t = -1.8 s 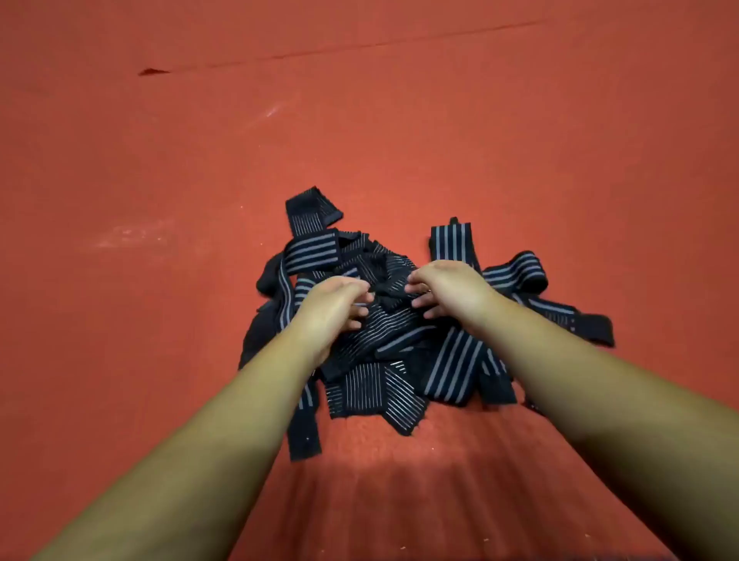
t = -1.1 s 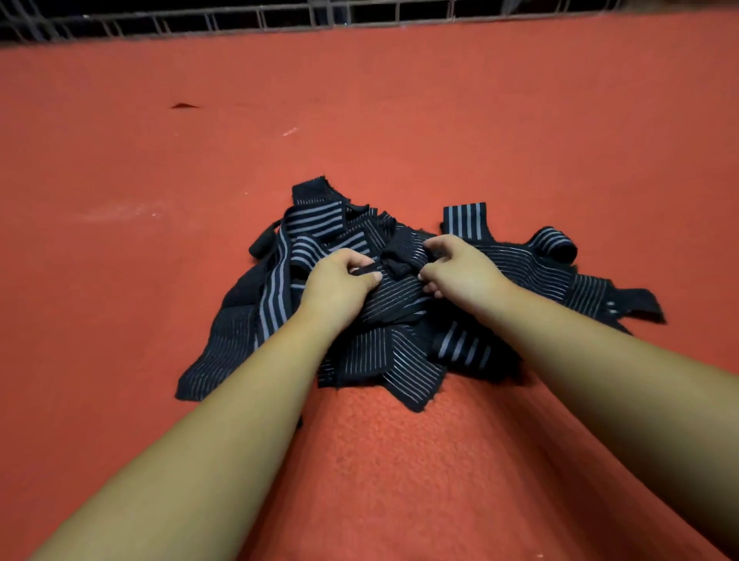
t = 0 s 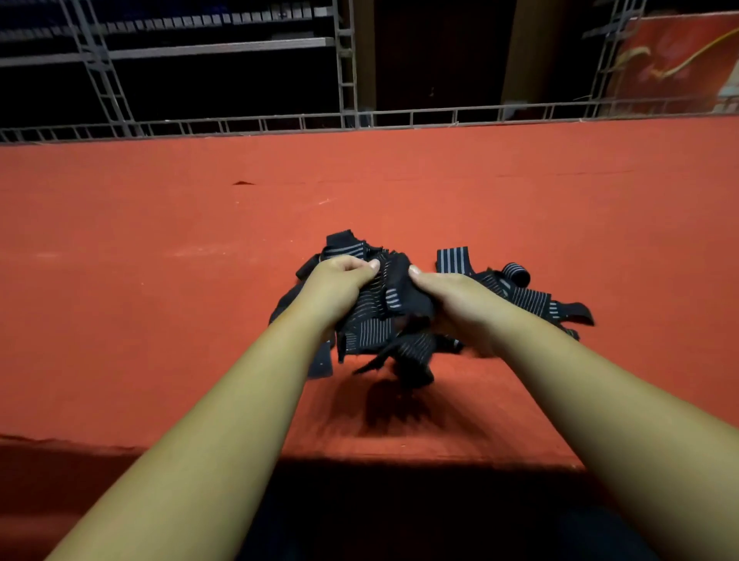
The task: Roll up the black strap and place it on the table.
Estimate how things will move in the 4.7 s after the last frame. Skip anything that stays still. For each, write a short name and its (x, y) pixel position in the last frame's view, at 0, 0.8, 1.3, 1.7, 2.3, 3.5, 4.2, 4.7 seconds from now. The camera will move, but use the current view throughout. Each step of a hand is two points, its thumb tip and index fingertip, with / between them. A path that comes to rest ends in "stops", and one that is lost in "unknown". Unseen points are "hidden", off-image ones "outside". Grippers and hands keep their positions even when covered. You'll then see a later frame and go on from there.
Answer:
black strap with thin white stripes: (398, 310) (444, 365) (454, 359) (443, 373) (443, 378) (445, 373) (440, 346) (437, 331)
left hand: (379, 264)/(378, 276) (408, 329)/(424, 312) (419, 369)/(400, 348) (394, 359)/(405, 335) (401, 366)/(406, 361) (388, 360)/(398, 340) (394, 290)/(382, 330) (401, 279)/(400, 278)
right hand: (407, 271)/(394, 292) (417, 346)/(409, 320) (450, 338)/(456, 338) (424, 346)/(414, 345) (431, 352)/(432, 347) (438, 341)/(435, 339) (452, 306)/(442, 301) (444, 278)/(434, 273)

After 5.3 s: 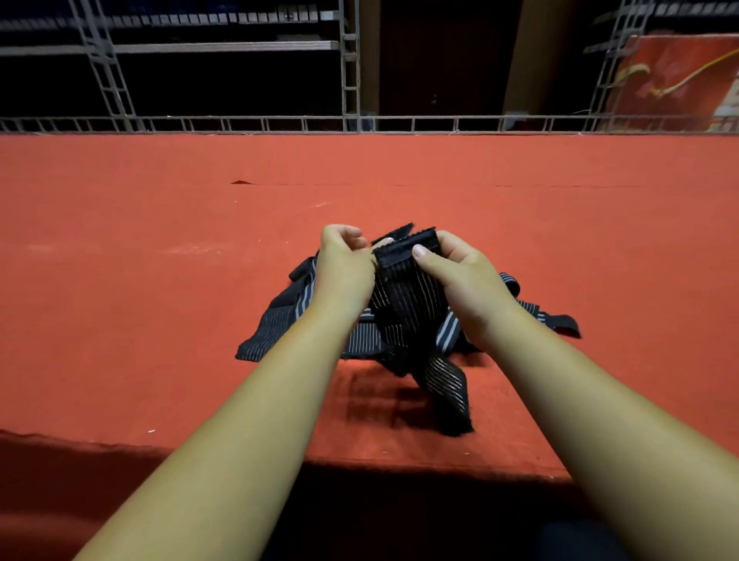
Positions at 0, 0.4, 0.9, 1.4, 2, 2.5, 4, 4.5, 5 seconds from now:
black strap with thin white stripes: (413, 318) (401, 308) (410, 265) (397, 235) (402, 248) (389, 234) (385, 193) (378, 198) (387, 219)
left hand: (372, 249)/(362, 233) (375, 183)/(383, 232) (372, 98)/(364, 102) (380, 70)/(398, 86) (378, 65)/(405, 91) (385, 69)/(400, 72) outside/(362, 16) (343, 5)/(362, 27) (345, 40)/(366, 61)
right hand: (417, 254)/(406, 253) (401, 235)/(384, 236) (417, 142)/(402, 142) (420, 91)/(404, 109) (416, 96)/(418, 127) (425, 71)/(428, 101) (374, 231)/(431, 220) (370, 278)/(365, 279) (400, 287)/(400, 295)

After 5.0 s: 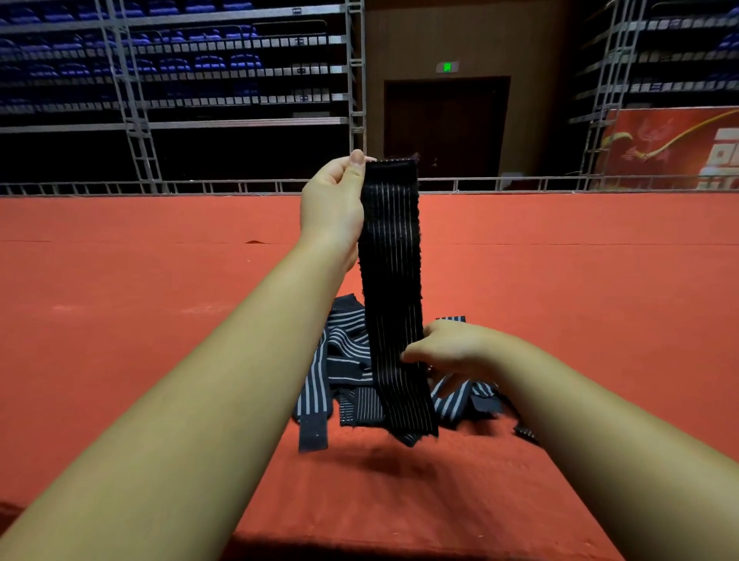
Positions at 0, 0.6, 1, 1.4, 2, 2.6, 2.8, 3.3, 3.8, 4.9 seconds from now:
black strap with thin white stripes: (394, 295) (395, 296) (390, 319) (388, 323) (392, 327) (396, 323) (394, 318) (398, 338) (385, 319) (397, 326)
left hand: (358, 154)/(375, 167) (370, 168)/(383, 179) (373, 178)/(380, 187) (379, 210)/(384, 204) (374, 230)/(372, 208) (379, 220)/(380, 220) (380, 226)/(381, 227) (381, 225)/(383, 233) (383, 245)/(380, 227) (385, 262)/(387, 242)
right hand: (407, 356)/(407, 364) (382, 308)/(387, 292) (387, 309)/(380, 308) (407, 241)/(403, 241) (416, 227)/(408, 208) (412, 231)/(404, 218) (413, 238)/(408, 212) (414, 243)/(406, 229) (412, 243)/(402, 244) (416, 242)/(409, 237)

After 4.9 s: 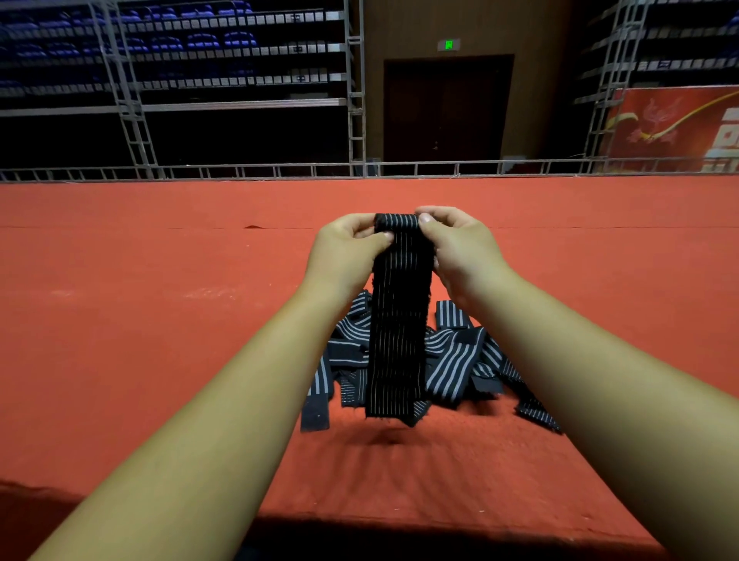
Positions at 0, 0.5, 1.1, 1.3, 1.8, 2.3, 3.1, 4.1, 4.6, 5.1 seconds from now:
left hand: (387, 241)/(389, 221) (381, 219)/(387, 223) (378, 220)/(382, 212) (375, 235)/(384, 220) (375, 262)/(388, 242) (386, 250)/(410, 244) (387, 258)/(383, 253) (384, 282)/(389, 274) (384, 281)/(392, 270) (388, 270)/(405, 253)
right hand: (418, 220)/(412, 215) (419, 227)/(414, 212) (393, 268)/(389, 269) (402, 271)/(391, 276) (414, 251)/(399, 253) (427, 239)/(418, 225) (418, 233)/(410, 251) (409, 255)/(411, 244) (397, 263)/(406, 241) (408, 274)/(415, 252)

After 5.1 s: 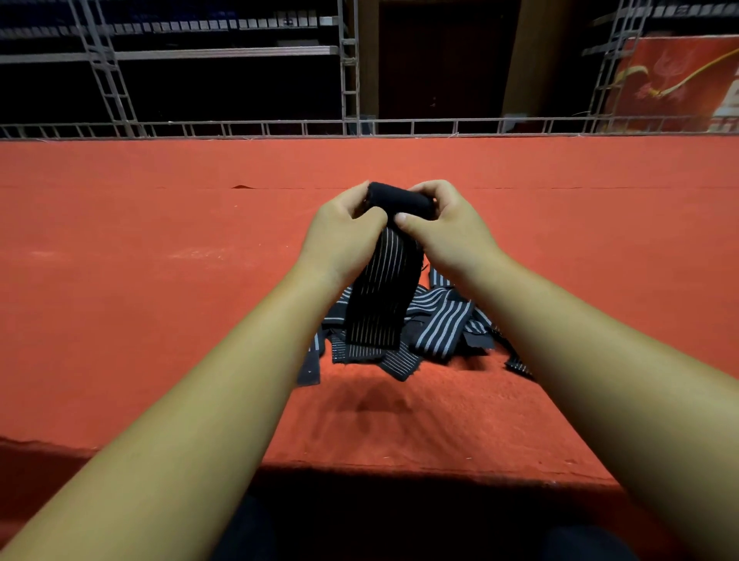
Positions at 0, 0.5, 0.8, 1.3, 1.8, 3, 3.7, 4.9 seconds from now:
black strap with thin white stripes: (390, 252) (383, 293) (378, 324) (372, 332) (374, 333) (379, 337) (385, 336) (392, 341)
left hand: (377, 218)/(396, 200) (367, 248)/(369, 233) (370, 305)/(375, 279) (372, 314)/(382, 308) (373, 316)/(374, 299) (378, 317)/(387, 317) (381, 322)/(394, 318) (388, 335)/(390, 324)
right hand: (399, 223)/(406, 200) (397, 249)/(391, 233) (397, 279)/(381, 297) (395, 316)/(388, 309) (398, 312)/(390, 297) (406, 319)/(408, 303) (410, 317)/(408, 302) (413, 319)/(406, 311)

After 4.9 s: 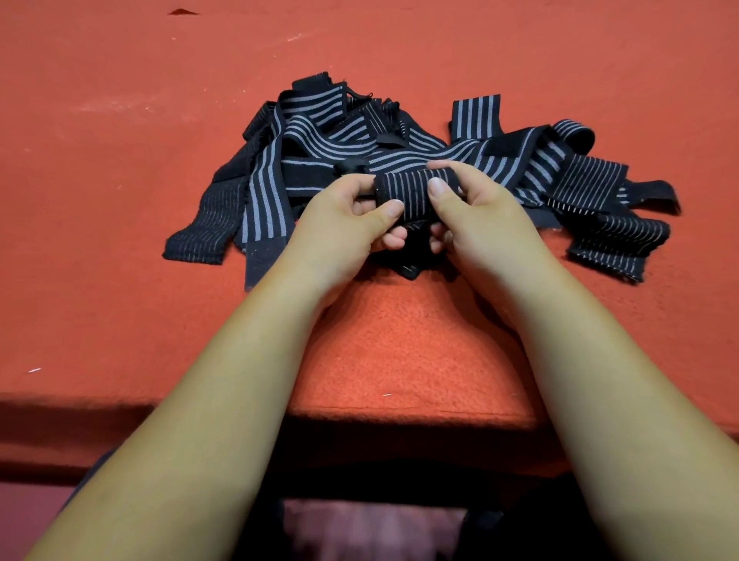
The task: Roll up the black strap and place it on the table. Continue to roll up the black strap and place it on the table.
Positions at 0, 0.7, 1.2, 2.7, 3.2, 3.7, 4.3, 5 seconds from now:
black strap with thin white stripes: (413, 194) (598, 226) outside outside stops
black strap with thin white stripes: (605, 219) (605, 219) (605, 219) (620, 238) (629, 244) (681, 145) (543, 249) (472, 325)
left hand: (391, 210)/(394, 192) (529, 240)/(532, 222) (718, 249)/(727, 246) (603, 269)/(595, 265) (564, 229)/(595, 240) (624, 263)/(626, 250) (505, 325)/(495, 327) (361, 264)/(354, 213)
right hand: (434, 182)/(422, 170) (584, 217)/(569, 206) outside (664, 286)/(633, 242) (653, 269)/(644, 290) outside outside (416, 206)/(419, 222)

